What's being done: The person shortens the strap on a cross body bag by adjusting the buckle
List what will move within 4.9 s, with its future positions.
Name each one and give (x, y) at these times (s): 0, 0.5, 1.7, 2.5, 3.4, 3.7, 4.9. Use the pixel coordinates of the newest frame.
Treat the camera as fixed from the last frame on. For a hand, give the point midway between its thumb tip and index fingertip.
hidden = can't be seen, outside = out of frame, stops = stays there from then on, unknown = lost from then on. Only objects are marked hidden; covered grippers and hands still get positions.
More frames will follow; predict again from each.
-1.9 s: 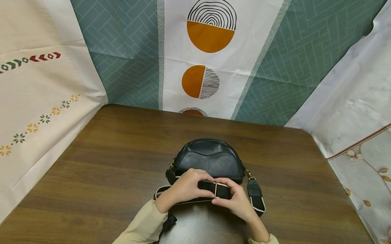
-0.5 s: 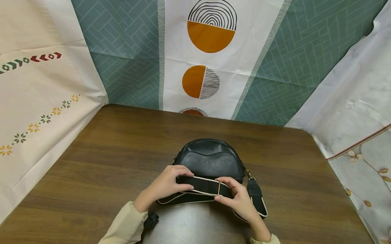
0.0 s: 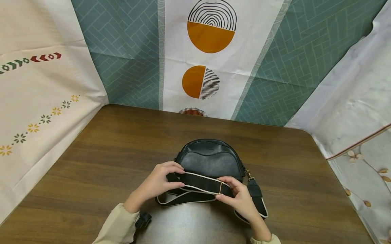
left hand: (182, 180) (179, 190) (175, 193) (183, 186) (183, 180) (180, 180) (166, 178)
right hand: (216, 188) (218, 186) (221, 186) (224, 187) (225, 183) (226, 182) (232, 183)

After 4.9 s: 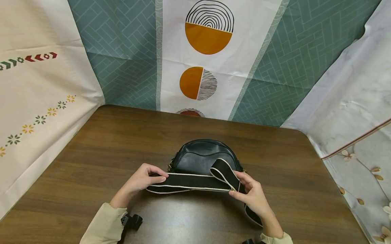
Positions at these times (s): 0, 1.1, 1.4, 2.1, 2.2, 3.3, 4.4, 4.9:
black bag strap with white edges: (200, 182) (200, 179) (200, 179) (202, 182) (203, 182) (210, 183) (208, 184) (202, 183)
left hand: (164, 179) (162, 175) (166, 173) (190, 174) (192, 174) (203, 180) (197, 184) (186, 182)

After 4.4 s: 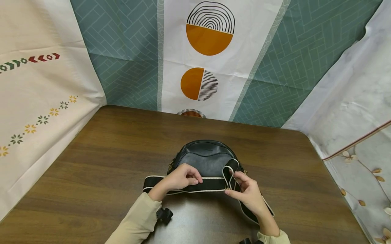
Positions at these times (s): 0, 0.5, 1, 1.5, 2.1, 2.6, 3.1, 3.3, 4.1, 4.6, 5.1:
black bag strap with white edges: (209, 184) (203, 183) (200, 182) (199, 182) (196, 182) (196, 182) (197, 186) (197, 186) (202, 184) (213, 183) (214, 181)
left hand: (198, 184) (187, 182) (173, 179) (166, 179) (155, 178) (155, 178) (162, 177) (167, 176) (192, 178) (206, 182) (215, 183)

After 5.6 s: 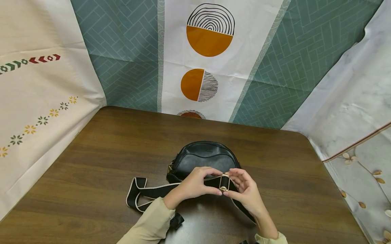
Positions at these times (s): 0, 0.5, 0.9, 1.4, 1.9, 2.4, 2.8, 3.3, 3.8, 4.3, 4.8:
black bag strap with white edges: (213, 182) (209, 181) (206, 186) (205, 189) (205, 187) (206, 189) (207, 190) (209, 185) (207, 185) (208, 189) (206, 186)
left hand: (221, 185) (218, 184) (217, 188) (217, 192) (216, 189) (216, 191) (218, 193) (215, 188) (215, 189) (218, 192) (214, 188)
right hand: (226, 182) (224, 183) (222, 187) (219, 188) (221, 187) (221, 190) (219, 189) (226, 189) (223, 189) (219, 188) (225, 190)

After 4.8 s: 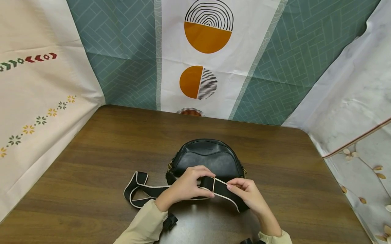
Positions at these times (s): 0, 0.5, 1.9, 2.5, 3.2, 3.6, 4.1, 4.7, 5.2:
left hand: (214, 186) (216, 189) (214, 189) (217, 193) (216, 193) (214, 192) (218, 194) (216, 191) (219, 192)

